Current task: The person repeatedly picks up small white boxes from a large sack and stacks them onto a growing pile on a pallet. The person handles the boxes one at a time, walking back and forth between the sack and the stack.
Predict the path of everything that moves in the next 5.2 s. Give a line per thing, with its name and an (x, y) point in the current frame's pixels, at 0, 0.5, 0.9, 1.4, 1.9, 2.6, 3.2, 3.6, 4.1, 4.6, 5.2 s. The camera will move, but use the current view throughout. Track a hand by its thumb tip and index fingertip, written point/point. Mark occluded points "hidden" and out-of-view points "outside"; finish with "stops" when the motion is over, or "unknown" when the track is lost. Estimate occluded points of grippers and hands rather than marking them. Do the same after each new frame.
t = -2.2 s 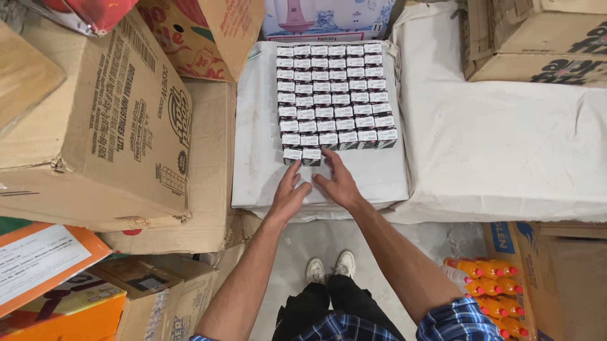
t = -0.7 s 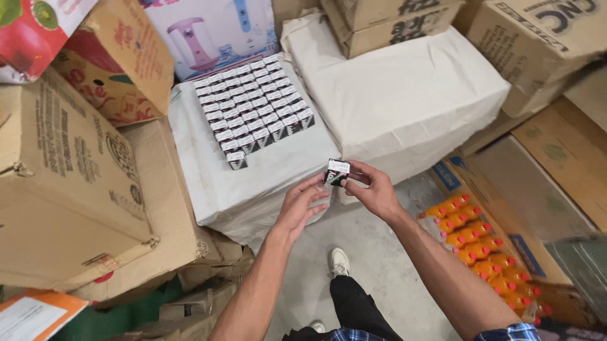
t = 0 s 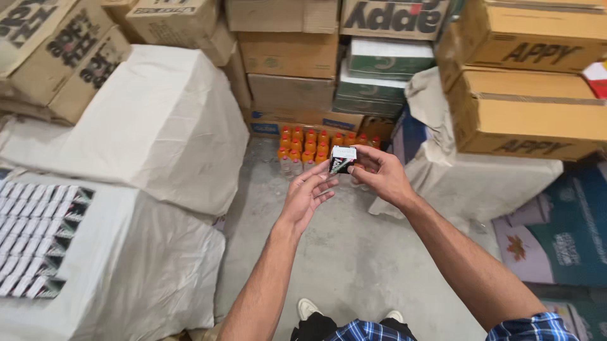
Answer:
small black drink carton with white top: (342, 159) outside outside outside outside outside outside outside outside outside hidden
left hand: (326, 179)/(329, 161) (585, 233)/(589, 215) outside outside outside outside outside outside outside outside (517, 178)/(506, 137)
right hand: (350, 172)/(350, 148) outside outside outside outside outside outside outside outside outside (568, 157)/(558, 126)

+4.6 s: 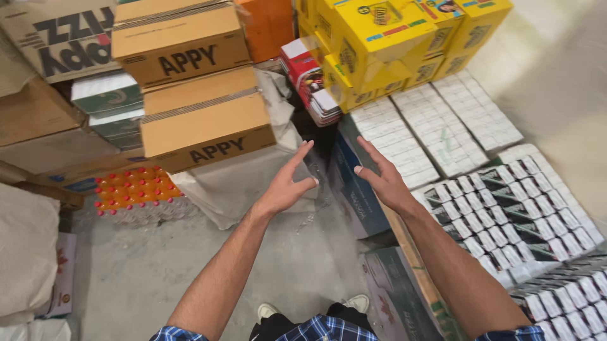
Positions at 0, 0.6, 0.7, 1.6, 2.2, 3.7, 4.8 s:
left hand: (316, 184)/(314, 142) (87, 220)/(70, 180) (54, 230)/(31, 194) outside outside outside outside
right hand: (356, 169)/(358, 138) (130, 180)/(129, 149) (94, 187)/(86, 156) outside outside outside outside

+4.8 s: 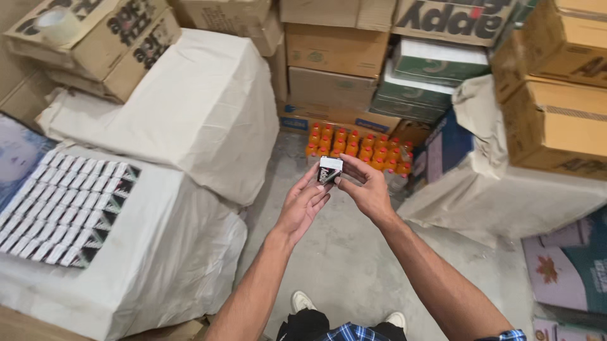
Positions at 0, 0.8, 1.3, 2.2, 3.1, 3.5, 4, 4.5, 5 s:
small black drink carton with white top: (329, 170) outside outside outside outside outside stops
left hand: (325, 188)/(319, 161) outside outside outside outside outside outside outside outside
right hand: (337, 183)/(341, 154) outside outside outside outside outside outside unknown

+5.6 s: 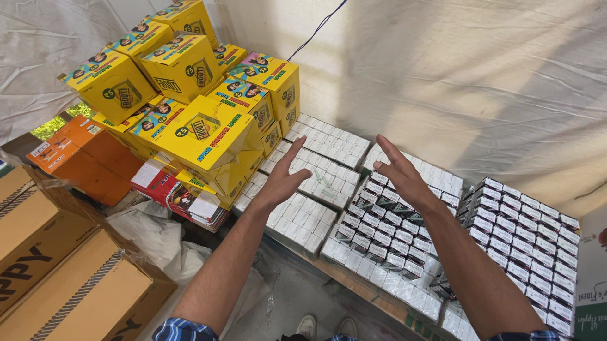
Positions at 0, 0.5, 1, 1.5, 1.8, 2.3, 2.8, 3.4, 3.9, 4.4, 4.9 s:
left hand: (309, 175)/(305, 137) (310, 177)/(305, 135) (310, 179)/(308, 138) (316, 179)/(314, 140) (332, 178)/(333, 139) (381, 177)/(385, 137) (404, 181)/(411, 140) (359, 170)/(360, 132) (309, 172)/(304, 135) (301, 167)/(294, 130) (301, 127)/(292, 83)
right hand: (375, 166)/(379, 136) (376, 166)/(379, 136) (376, 165)/(380, 135) (380, 168)/(384, 137) (399, 172)/(405, 141) (453, 189)/(464, 160) (482, 200)/(496, 172) (431, 178)/(440, 149) (379, 162)/(383, 133) (368, 154)/(371, 123) (365, 115)/(370, 80)

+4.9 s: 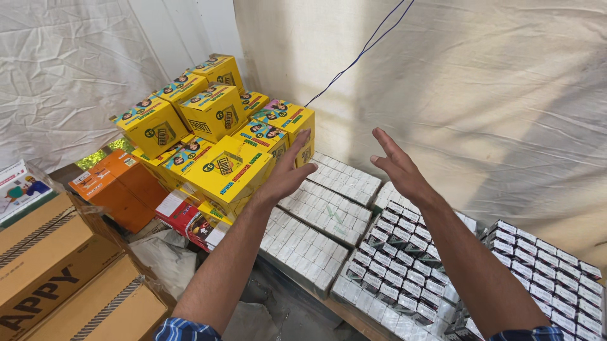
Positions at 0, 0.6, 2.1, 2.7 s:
left hand: (315, 168)/(308, 130) (315, 185)/(311, 148) (309, 202)/(304, 169) (310, 201)/(306, 167)
right hand: (372, 159)/(377, 128) (372, 173)/(376, 143) (363, 196)/(366, 167) (381, 190)/(384, 161)

